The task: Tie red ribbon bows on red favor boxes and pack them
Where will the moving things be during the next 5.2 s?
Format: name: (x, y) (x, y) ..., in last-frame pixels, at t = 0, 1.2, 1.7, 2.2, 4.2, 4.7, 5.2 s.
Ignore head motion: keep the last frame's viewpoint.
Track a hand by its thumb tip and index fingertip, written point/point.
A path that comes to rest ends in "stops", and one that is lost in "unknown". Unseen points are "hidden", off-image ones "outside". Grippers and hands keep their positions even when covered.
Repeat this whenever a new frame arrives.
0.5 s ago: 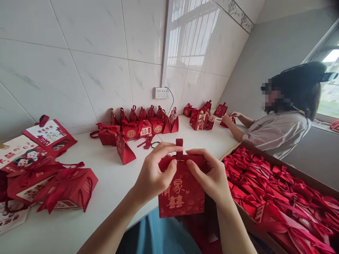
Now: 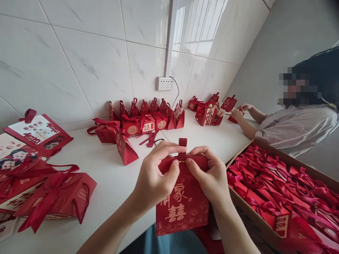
large red floral gift pouch: (182, 195) outside outside hidden hidden (137, 248) (158, 213)
left hand: (175, 160)/(187, 150) outside/(111, 239) outside unknown

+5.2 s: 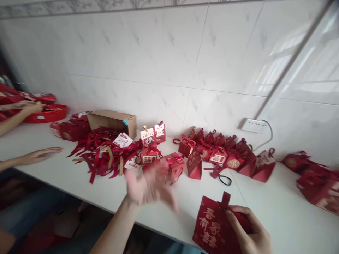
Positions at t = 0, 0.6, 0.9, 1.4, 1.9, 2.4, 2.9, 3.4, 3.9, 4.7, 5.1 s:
large red floral gift pouch: (217, 227) (200, 234) (198, 236) (198, 243) (199, 245) (199, 247) (202, 246) (202, 249) (203, 249) (205, 249) (205, 247)
left hand: (170, 176)/(180, 170) (197, 197)/(194, 186) (195, 197)/(201, 191) (196, 199)/(205, 193) (190, 199)/(196, 195) (196, 195)/(197, 185) (199, 204)/(208, 199) (198, 202)/(206, 200) (200, 202)/(210, 201) (201, 202)/(210, 200) (201, 200)/(209, 197)
right hand: (225, 209)/(229, 213) (206, 198)/(207, 200) (204, 197)/(206, 199) (205, 204)/(207, 200) (202, 210)/(203, 201) (204, 211)/(205, 201) (210, 206)/(210, 202) (209, 208)/(212, 207) (211, 207)/(213, 205) (214, 208)/(214, 200) (212, 206)/(213, 200)

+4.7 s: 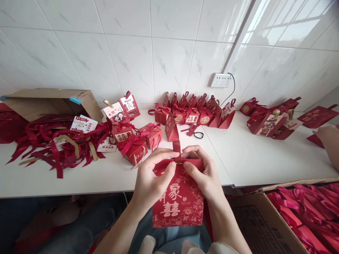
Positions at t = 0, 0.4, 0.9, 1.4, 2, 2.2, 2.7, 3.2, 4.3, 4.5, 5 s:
large red floral gift pouch: (177, 195) (178, 193) (178, 192) (193, 165) (201, 157) (184, 153) (180, 158) (189, 150) (190, 154) (186, 159) (194, 164)
left hand: (172, 161)/(180, 156) (172, 159)/(179, 155) (172, 159)/(180, 155) (173, 172)/(165, 143) (185, 182)/(174, 153) (164, 155)/(163, 147) (160, 149)/(161, 153) (174, 174)/(164, 144) (169, 171)/(157, 140) (167, 153)/(172, 149) (179, 160)/(175, 158)
right hand: (184, 161)/(184, 156) (182, 161)/(183, 155) (183, 160)/(184, 155) (216, 144)/(219, 145) (229, 148)/(222, 146) (213, 148)/(211, 138) (213, 147)/(202, 151) (207, 154)/(210, 143) (216, 158)/(217, 155) (211, 147)/(204, 154) (226, 149)/(214, 158)

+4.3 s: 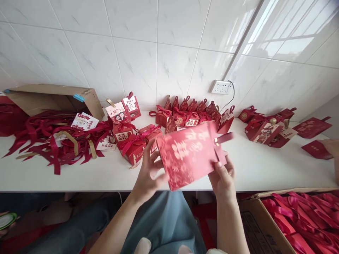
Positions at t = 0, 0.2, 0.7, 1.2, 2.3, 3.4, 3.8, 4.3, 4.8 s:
large red floral gift pouch: (190, 155) (186, 160) (193, 166) (201, 173) (200, 168) (275, 217) hidden outside hidden
left hand: (169, 171)/(158, 140) (167, 154)/(172, 151) (178, 161)/(175, 160) (184, 166)/(179, 164) (177, 170)/(173, 146) (240, 189)/(227, 172) (282, 233)/(294, 224) (268, 225)/(283, 225) (273, 233)/(283, 225)
right hand: (215, 160)/(216, 158) (210, 150)/(202, 156) (224, 152)/(212, 161) (238, 161)/(223, 169) (232, 172)/(221, 169) outside/(318, 252) unknown

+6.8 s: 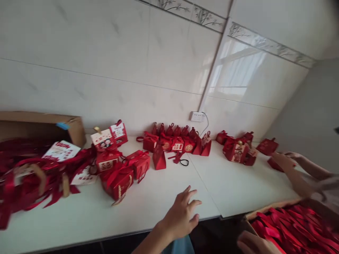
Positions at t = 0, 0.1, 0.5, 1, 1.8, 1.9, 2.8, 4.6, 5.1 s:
small red triangular favor box: (159, 157) (159, 157) (159, 157) (159, 157) (159, 157) (159, 157) (159, 157) hidden (215, 164)
red ribboned box with red cord handles: (138, 164) (138, 164) (139, 166) (156, 171) (158, 197) (158, 200) (167, 202) (163, 195) (163, 195)
left hand: (196, 218)/(202, 206) (167, 207)/(176, 197) (122, 195)/(95, 186) (120, 192)/(97, 184) (144, 194)/(144, 186) (144, 195)/(145, 190) (107, 206)/(97, 221) unknown

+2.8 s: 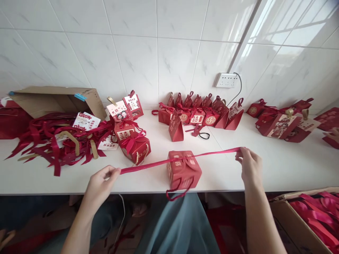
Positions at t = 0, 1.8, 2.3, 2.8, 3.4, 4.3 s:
small red triangular favor box: (176, 128) hidden (276, 123) stops
red ribboned box with red cord handles: (184, 170) (180, 164) stops
red ribboned box with gold cord handles: (136, 148) hidden (135, 148) (138, 149) (142, 152) (198, 129)

